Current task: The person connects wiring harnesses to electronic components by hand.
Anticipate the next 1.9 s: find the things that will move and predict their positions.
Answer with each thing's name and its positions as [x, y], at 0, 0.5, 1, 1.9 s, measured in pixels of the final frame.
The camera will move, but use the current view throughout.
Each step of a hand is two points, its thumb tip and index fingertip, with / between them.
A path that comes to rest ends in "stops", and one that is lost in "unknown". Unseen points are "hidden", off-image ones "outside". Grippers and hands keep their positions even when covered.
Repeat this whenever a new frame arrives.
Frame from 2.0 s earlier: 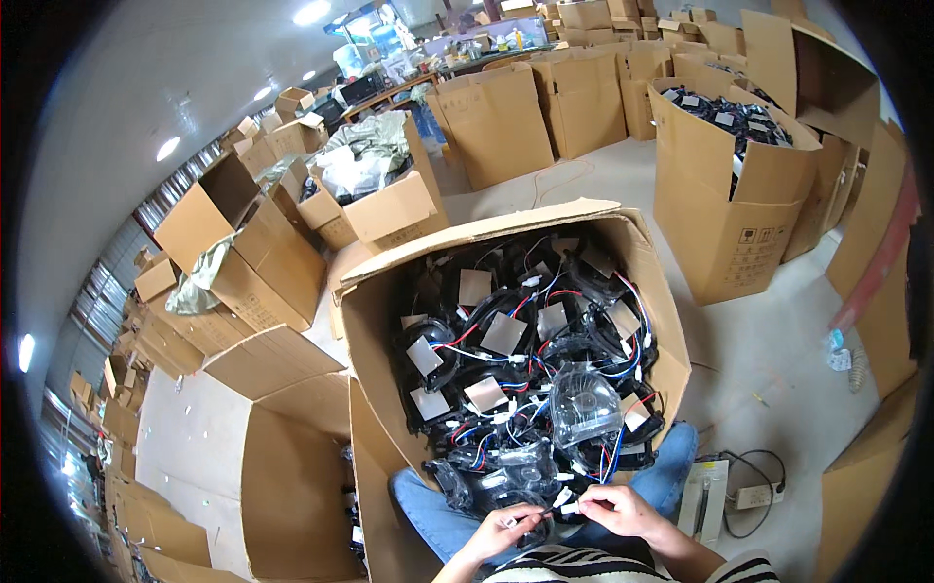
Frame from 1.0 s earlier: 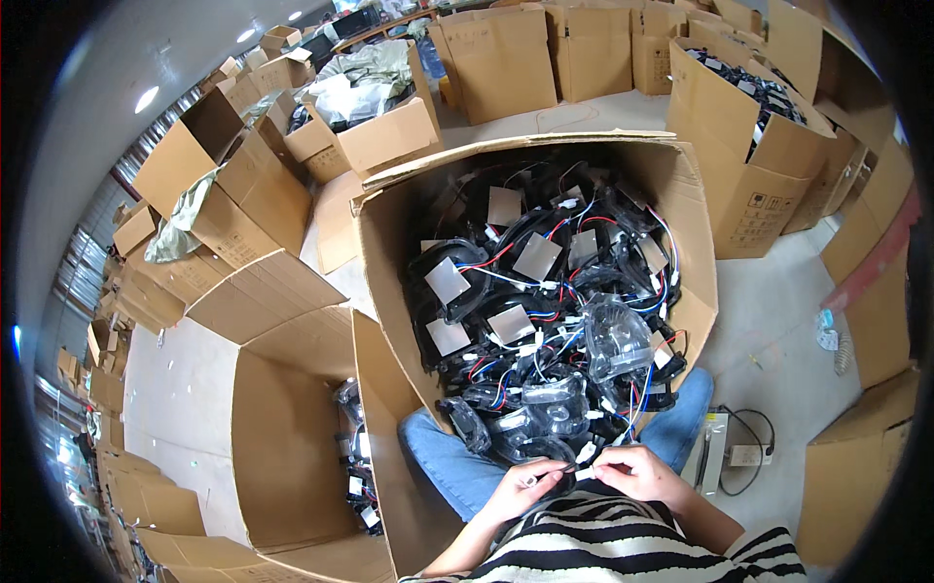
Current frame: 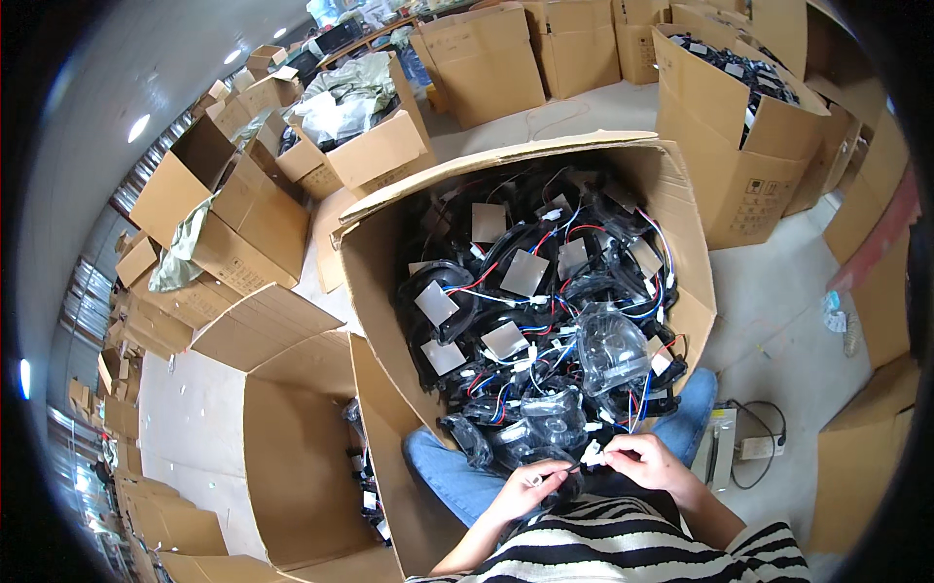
white test plug on a power lead: [595, 459] [596, 466] [599, 472] [635, 460]
left hand: [563, 478]/[573, 469] [564, 481]/[573, 471] [557, 481]/[564, 470] [486, 514]/[486, 512]
right hand: [606, 459]/[601, 458] [608, 465]/[604, 464] [612, 470]/[609, 470] [644, 458]/[642, 461]

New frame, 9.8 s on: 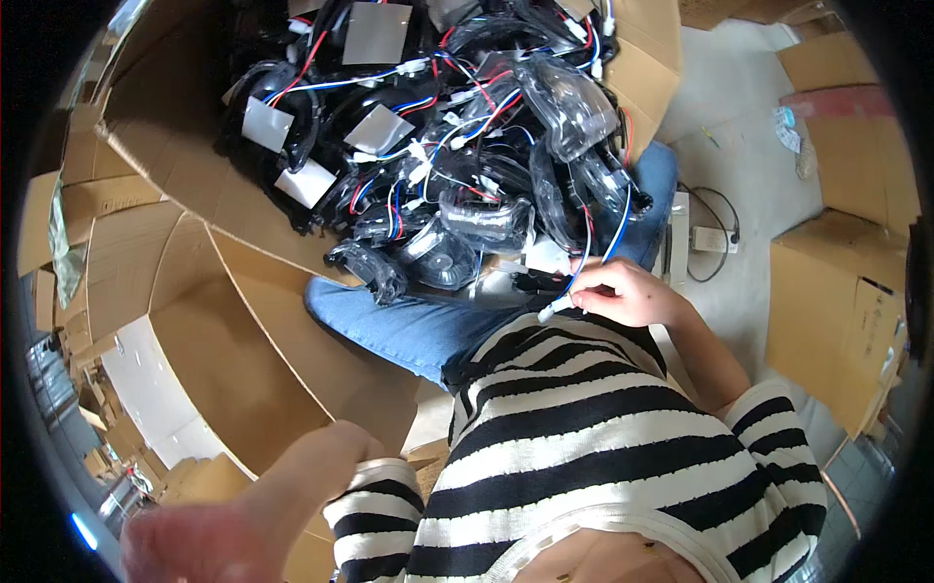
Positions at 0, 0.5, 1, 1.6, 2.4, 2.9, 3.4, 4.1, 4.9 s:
white test plug on a power lead: [560, 305] [639, 308] [662, 322] [628, 363] [526, 378] [499, 316] [494, 307] [544, 327] [616, 324]
black lamp unit with clear lens and wires: [555, 200] [548, 176] [543, 187] [503, 310] [409, 307] [429, 261] [427, 281] [431, 294] [372, 364]
right hand: [580, 302]/[579, 302] [651, 303]/[643, 307] [681, 325]/[675, 324] [651, 357]/[644, 352] [543, 367]/[541, 368] [517, 315]/[520, 315] [522, 305]/[522, 302] [565, 312]/[558, 309] [629, 319]/[630, 309]

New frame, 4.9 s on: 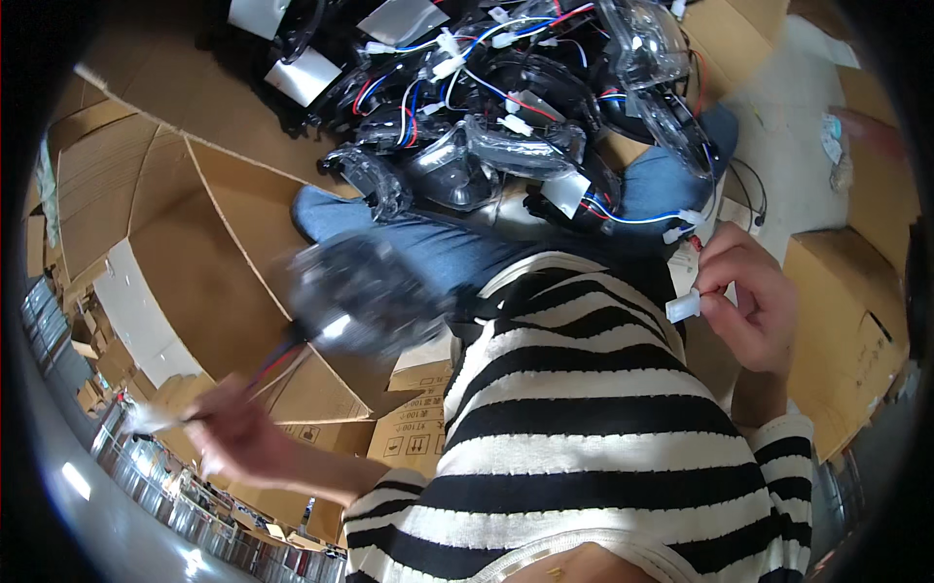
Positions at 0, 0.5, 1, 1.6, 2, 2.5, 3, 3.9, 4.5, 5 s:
white test plug on a power lead: [683, 308] [624, 250] [621, 258] [669, 315] [637, 296] [678, 293] [687, 315] [662, 311] [619, 300] [618, 300]
black lamp unit with clear lens and wires: [566, 197] [566, 197] [573, 187] [582, 196] [558, 206] [562, 205] [557, 210] [301, 297] hidden hidden
black lamp unit with clear lens and wires: [522, 149] [522, 149] [522, 149] [522, 149] [522, 149] [522, 149] [522, 149] [522, 149] [522, 149] [550, 200]
left hand: [199, 424]/[206, 398] [256, 288]/[259, 285] [610, 243]/[603, 198] [610, 267]/[610, 266] [594, 257]/[593, 282] [579, 269]/[590, 270] [571, 301]/[586, 289] [160, 458]/[157, 438] [291, 237]/[292, 224] [559, 250]/[554, 240]
right hand: [698, 305]/[703, 295] [636, 250]/[635, 251] [640, 255]/[640, 253] [684, 309]/[688, 305] [656, 299]/[663, 294] [696, 291]/[703, 290] [704, 312]/[705, 308] [685, 304]/[686, 302] [644, 297]/[643, 294] [644, 294]/[642, 295]

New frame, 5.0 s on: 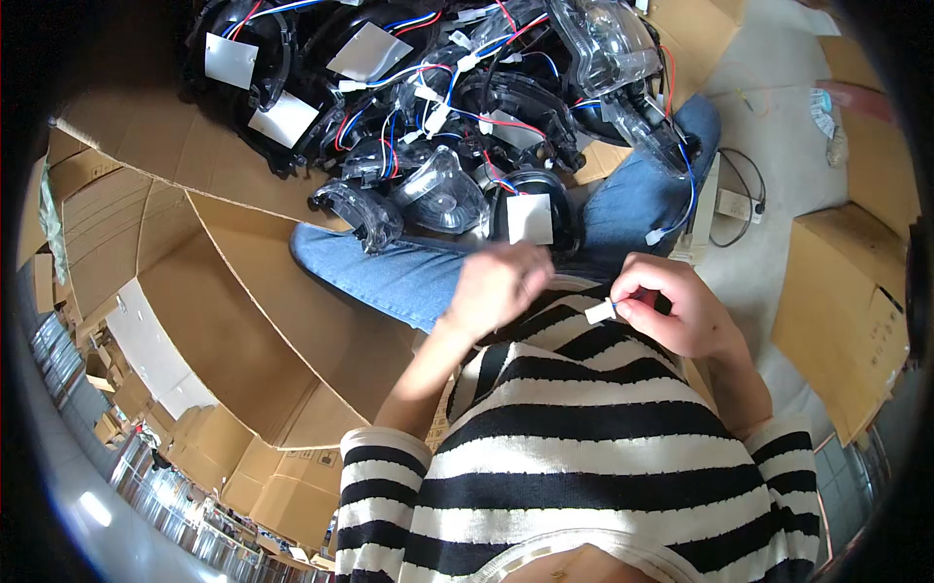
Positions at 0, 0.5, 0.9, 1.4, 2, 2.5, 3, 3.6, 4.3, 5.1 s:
white test plug on a power lead: [600, 312] [588, 318] [585, 325] [573, 331] [558, 343] [747, 365] [581, 342] [607, 292] [604, 320] [650, 303]
black lamp unit with clear lens and wires: [530, 216] [534, 216] [490, 199] [424, 279] [429, 273] [523, 252] [480, 270] [494, 250] [495, 232] [305, 362]
left hand: [544, 265]/[538, 255] [503, 166]/[508, 177] [496, 234]/[480, 216] [419, 291]/[421, 290] [459, 316]/[446, 263] [542, 365]/[547, 355] [521, 360]/[528, 373] [507, 314]/[532, 285] [504, 313]/[517, 293] [178, 478]/[168, 457]
right hand: [627, 303]/[624, 305] [615, 309]/[613, 309] [610, 318]/[610, 317] [596, 322]/[599, 320] [582, 338]/[584, 334] [767, 350]/[757, 337] [608, 334]/[606, 330] [627, 294]/[632, 289] [635, 309]/[641, 311] [670, 299]/[675, 296]

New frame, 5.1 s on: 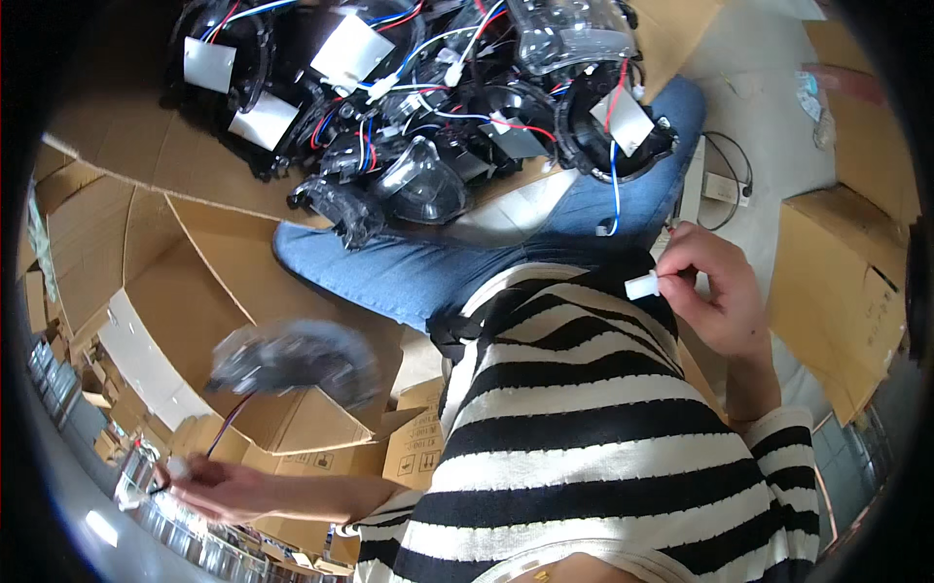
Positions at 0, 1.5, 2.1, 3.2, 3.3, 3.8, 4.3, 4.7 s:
white test plug on a power lead: [642, 286] [745, 222] [721, 263] [690, 244] [688, 239] [635, 270] [603, 314] [635, 317]
black lamp unit with clear lens and wires: [613, 124] [637, 136] [642, 134] [619, 156] [624, 159] [521, 164] [524, 211] [508, 224]
left hand: [171, 486]/[161, 465] [657, 212]/[679, 192] [654, 214]/[681, 196] [628, 145]/[633, 148] [635, 159]/[645, 154] [533, 242]/[557, 219] [553, 279]/[577, 258] [550, 306]/[573, 302]
right hand: [662, 281]/[667, 278] [748, 237]/[744, 225] [733, 277]/[738, 276] [699, 254]/[707, 258] [699, 248]/[704, 253] [655, 278]/[658, 272] [626, 314]/[634, 312] [659, 312]/[664, 307]

